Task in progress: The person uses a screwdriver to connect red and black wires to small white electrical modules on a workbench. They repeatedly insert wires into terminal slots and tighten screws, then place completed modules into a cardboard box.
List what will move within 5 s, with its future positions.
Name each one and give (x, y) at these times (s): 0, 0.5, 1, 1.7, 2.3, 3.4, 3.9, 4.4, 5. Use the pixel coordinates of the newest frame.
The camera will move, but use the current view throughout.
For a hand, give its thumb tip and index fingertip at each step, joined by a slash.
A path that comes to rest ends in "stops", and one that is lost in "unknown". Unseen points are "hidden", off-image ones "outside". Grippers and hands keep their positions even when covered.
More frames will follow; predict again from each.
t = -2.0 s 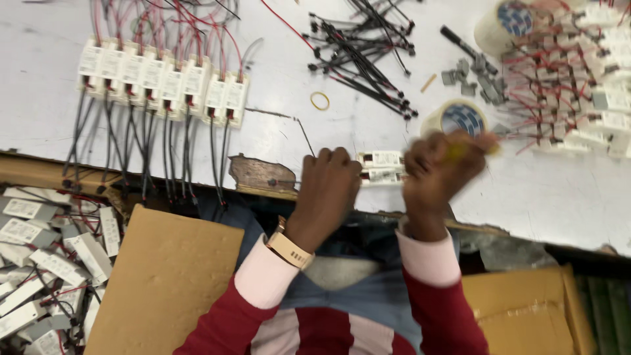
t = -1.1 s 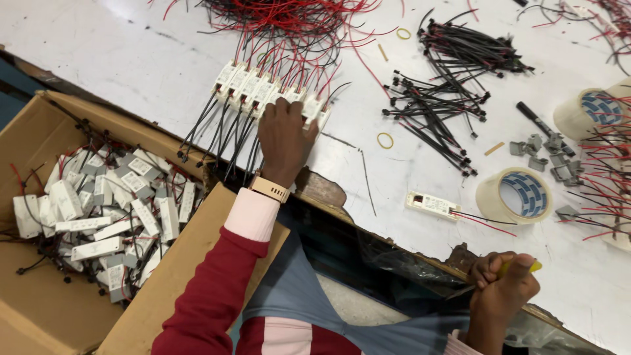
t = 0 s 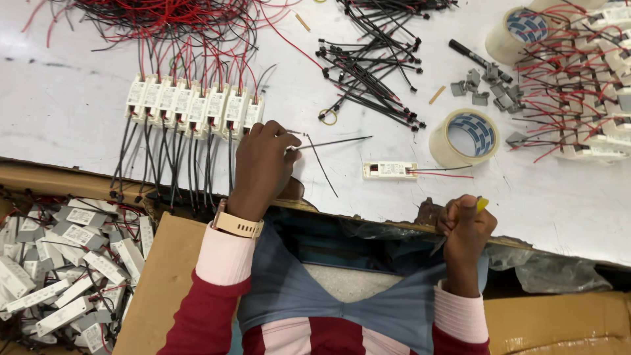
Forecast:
yellow-handled screwdriver: (465, 217) (459, 213) (421, 181) (472, 163) (434, 129) (425, 129) (433, 135) stops
black connector cable: (320, 144) (329, 150) (357, 182) (320, 179) stops
left hand: (299, 152)/(299, 142) (368, 145)/(364, 143) (378, 178)/(376, 173) (361, 171)/(360, 168) (364, 171)/(361, 172) (365, 173)/(363, 173) (366, 175)/(363, 174) (366, 176)/(360, 173) (365, 173)/(361, 168)
right hand: (474, 198)/(455, 218) (454, 194)/(446, 217) (395, 167)/(391, 168) (515, 149)/(465, 173) (467, 97)/(435, 137) (437, 95)/(425, 133) (449, 101)/(434, 137) (457, 107)/(439, 138) (455, 104)/(437, 138)

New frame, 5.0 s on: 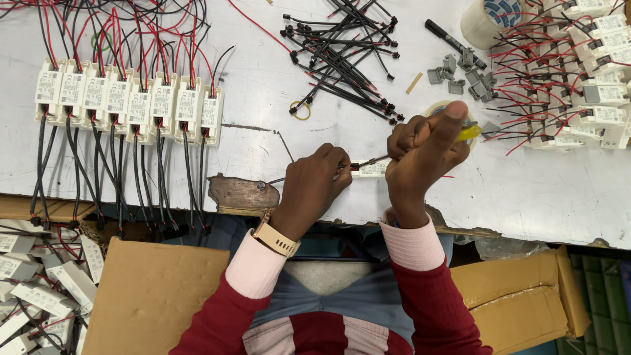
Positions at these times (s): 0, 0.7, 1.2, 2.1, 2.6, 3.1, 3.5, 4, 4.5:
yellow-handled screwdriver: (434, 141) (428, 145) (431, 144) (426, 146) (436, 149) (440, 152) (421, 194) (399, 201) (398, 199)
white module with wires: (372, 169) (371, 175) (373, 168) (371, 169) (373, 171) (372, 165) (253, 96) (185, 92) (184, 94)
black connector cable: (301, 176) (303, 177) (305, 180) (303, 178) (304, 177) (300, 160) (269, 161) (226, 163) (179, 166)
left hand: (346, 170)/(342, 165) (348, 175)/(343, 171) (350, 171)/(342, 166) (349, 170)/(340, 166) (349, 172)/(345, 168) (355, 176)/(358, 161) (265, 135)/(241, 114) (192, 117)/(164, 115) (289, 105)/(283, 98)
right hand: (462, 110)/(433, 141) (445, 113)/(421, 145) (450, 109)/(425, 142) (448, 112)/(421, 147) (459, 114)/(429, 148) (465, 124)/(431, 152) (408, 167)/(411, 202) (384, 175)/(392, 204) (382, 177)/(389, 203)

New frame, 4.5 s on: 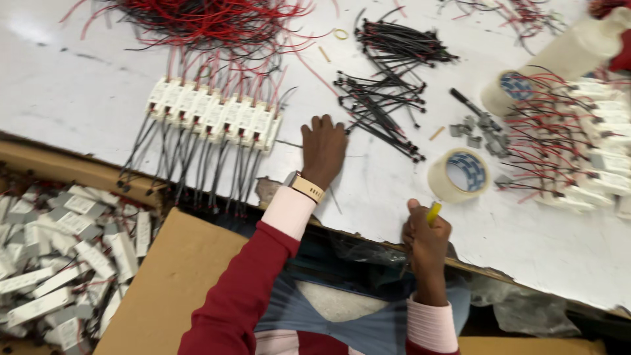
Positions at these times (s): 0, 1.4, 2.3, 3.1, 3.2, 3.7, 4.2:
yellow-handled screwdriver: (426, 225) (455, 238) (447, 251) (450, 264) (451, 269) (455, 267) (491, 268)
black connector cable: (345, 126) (379, 216) (393, 250) (386, 284) (386, 283) (392, 273) (387, 276)
left hand: (342, 139)/(338, 133) (412, 220)/(412, 209) (409, 237)/(413, 235) (409, 245)/(419, 252) (410, 246)/(420, 254) (413, 254)/(416, 251) (410, 257)/(412, 260)
right hand: (413, 203)/(417, 228) (429, 218)/(421, 213) (434, 227)/(426, 234) (423, 241)/(424, 240) (422, 243)/(424, 243) (437, 251)/(431, 247) (467, 241)/(462, 241)

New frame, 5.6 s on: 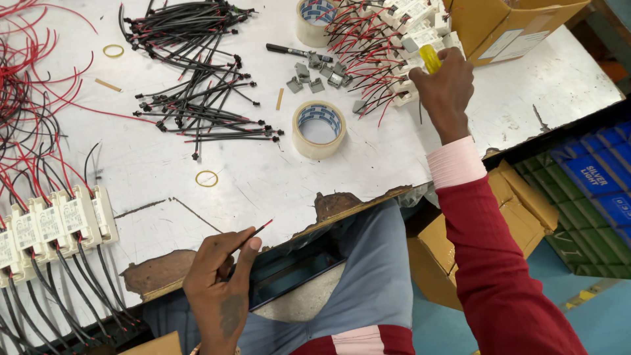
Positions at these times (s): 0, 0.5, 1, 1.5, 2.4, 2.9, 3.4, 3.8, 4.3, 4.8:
yellow-handled screwdriver: (429, 67) (393, 132) (310, 214) (294, 223) (303, 179) (271, 184) (270, 188) (275, 192) (278, 190) (316, 195)
black connector cable: (232, 256) (218, 247) (230, 261) (232, 265) (222, 277) (226, 272) (222, 274) (214, 277) (221, 270) (200, 272)
white module with wires: (410, 91) (360, 126) (262, 222) (262, 222) (269, 226) (270, 228) (268, 229) (270, 232) (271, 230) (261, 226)
left hand: (256, 243)/(250, 230) (243, 235)/(234, 222) (245, 248)/(240, 240) (249, 245)/(246, 238) (249, 248)/(247, 246) (251, 245)/(248, 247) (250, 243)/(249, 247) (253, 248)/(250, 251) (256, 245)/(255, 246) (259, 246)/(245, 226)
right hand: (417, 72)/(440, 59) (370, 149)/(378, 133) (276, 220)/(271, 218) (261, 226)/(261, 227) (338, 143)/(310, 195) (275, 157)/(283, 196) (270, 161)/(282, 195) (271, 168)/(283, 200) (269, 168)/(281, 195) (314, 178)/(315, 204)

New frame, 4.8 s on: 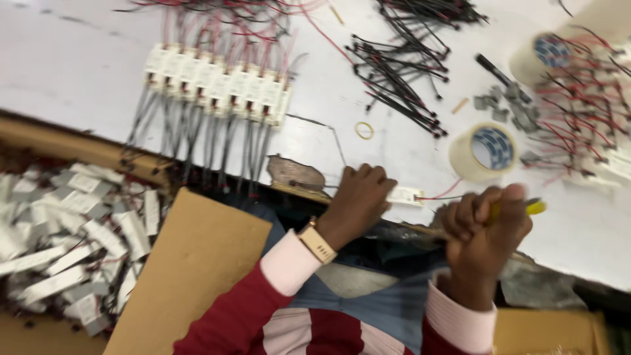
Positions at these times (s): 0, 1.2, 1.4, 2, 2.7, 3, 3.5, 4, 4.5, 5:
yellow-handled screwdriver: (495, 209) (467, 232) (464, 220) outside outside outside (609, 294) (550, 287) outside (470, 252)
black connector cable: (333, 187) (134, 105) hidden hidden hidden hidden hidden hidden hidden hidden
white module with wires: (402, 195) (174, 37) (159, 33) hidden hidden hidden hidden hidden hidden hidden
white module with wires: hidden hidden hidden hidden hidden outside (546, 289) (480, 238) (457, 222) (473, 228)
white module with wires: hidden hidden hidden hidden hidden outside outside (535, 281) outside (453, 241)
left hand: (387, 207)/(393, 184) (190, 47)/(175, 40) (194, 33)/(161, 3) (416, 205)/(414, 199) (422, 201)/(417, 195) (423, 202)/(420, 195) (496, 306)/(504, 269) (466, 240)/(462, 219) (450, 213)/(439, 206) (462, 270)/(463, 212)
right hand: (514, 195)/(482, 215) (457, 202)/(454, 230) (450, 200)/(446, 228) outside outside outside (597, 268)/(598, 272) (539, 266)/(531, 300) (606, 326)/(575, 344) (463, 235)/(451, 266)

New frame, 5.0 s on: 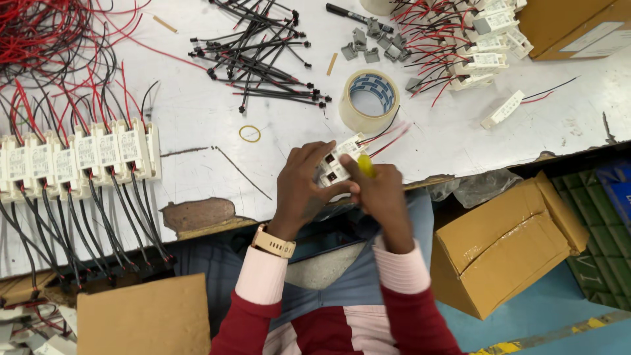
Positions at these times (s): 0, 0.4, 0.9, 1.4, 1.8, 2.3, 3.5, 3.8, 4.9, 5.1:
yellow-handled screwdriver: (366, 170) (527, 111) (447, 158) (388, 166) (387, 178) (407, 225) (379, 223) (366, 229) (433, 96) (388, 81)
white module with wires: (343, 152) (348, 152) (339, 147) (329, 148) stops
white module with wires: (504, 109) (505, 111) (413, 165) (347, 181) (339, 180) stops
black connector cable: hidden hidden hidden hidden (272, 117) (284, 121) (332, 183) (312, 202) (264, 187) (268, 185)
left hand: (358, 188)/(333, 144) (356, 180)/(334, 144) (345, 184)/(326, 139) (337, 211)/(327, 148) (324, 188)/(311, 140) (270, 117)/(278, 114) (298, 166)/(285, 143) (310, 181)/(321, 173) (301, 160)/(299, 160) (305, 158)/(301, 159)
right hand: (352, 161)/(361, 190) (511, 109)/(524, 101) (429, 164)/(430, 143) (372, 173)/(372, 158) (379, 158)/(382, 154) (383, 199)/(393, 196) (344, 219)/(343, 212) (334, 223)/(331, 212) (514, 84)/(427, 111) (457, 46)/(389, 94)

